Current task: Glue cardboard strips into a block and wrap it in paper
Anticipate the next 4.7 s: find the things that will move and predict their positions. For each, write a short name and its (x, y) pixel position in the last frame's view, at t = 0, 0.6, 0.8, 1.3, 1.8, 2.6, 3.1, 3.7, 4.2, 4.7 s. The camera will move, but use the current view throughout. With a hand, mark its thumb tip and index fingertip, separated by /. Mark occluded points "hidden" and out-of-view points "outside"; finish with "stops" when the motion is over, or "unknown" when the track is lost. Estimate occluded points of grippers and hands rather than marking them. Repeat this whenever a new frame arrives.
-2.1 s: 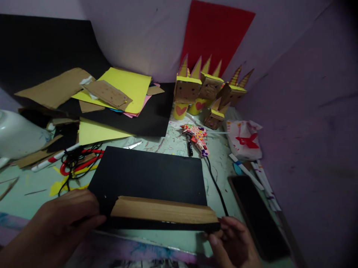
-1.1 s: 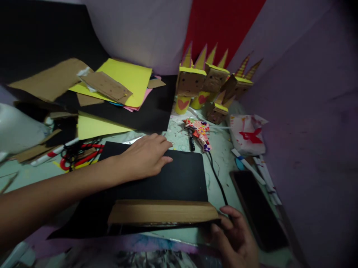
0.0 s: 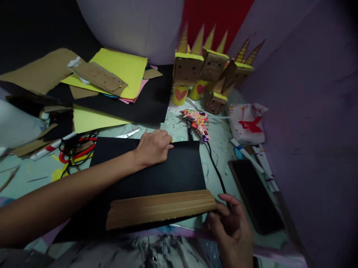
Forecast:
brown cardboard strip block: (162, 208) (166, 203) (165, 204) (164, 203) (155, 202) (159, 204) (158, 205) (159, 206) (153, 205) (162, 201)
black paper sheet: (143, 182) (145, 174) (145, 176) (146, 174) (144, 174) (144, 176) (141, 178) (144, 176) (143, 174) (145, 170)
left hand: (170, 145)/(166, 145) (136, 226)/(159, 207) (146, 216)/(153, 206) (146, 210)/(153, 206) (112, 216)/(121, 198) (96, 213)/(97, 224) (93, 215)/(90, 232) (101, 218)/(107, 211) (124, 210)/(129, 201) (119, 202)/(121, 191)
right hand: (210, 206)/(219, 196) (210, 202)/(218, 191) (209, 202)/(218, 190) (211, 214)/(230, 196) (174, 205)/(179, 172) (154, 215)/(135, 199) (146, 210)/(132, 196) (148, 210)/(132, 200) (177, 214)/(175, 187) (209, 214)/(214, 183)

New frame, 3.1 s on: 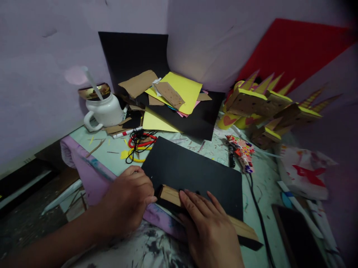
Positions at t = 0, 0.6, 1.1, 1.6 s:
left hand: (154, 193)/(147, 206) (156, 199)/(160, 196) (171, 201)/(175, 195) (161, 193)/(165, 185)
right hand: (190, 210)/(178, 193) (187, 211)/(178, 196) (222, 228)/(227, 201) (250, 247)/(256, 218)

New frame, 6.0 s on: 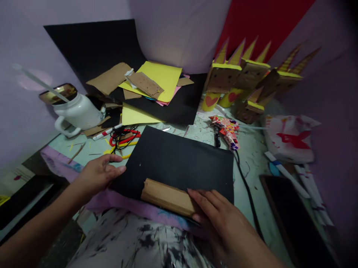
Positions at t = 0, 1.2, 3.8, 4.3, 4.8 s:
brown cardboard strip block: (182, 203) (180, 151) hidden (196, 159) (180, 156)
black paper sheet: (175, 168) (175, 129) hidden (197, 125) (175, 132)
left hand: (124, 165)/(119, 164) (160, 127)/(161, 129) unknown
right hand: (200, 213)/(185, 193) (191, 155)/(185, 146) unknown

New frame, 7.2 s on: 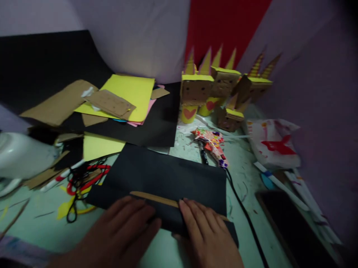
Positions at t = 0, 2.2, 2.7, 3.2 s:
black paper sheet: (167, 186) hidden hidden (151, 190)

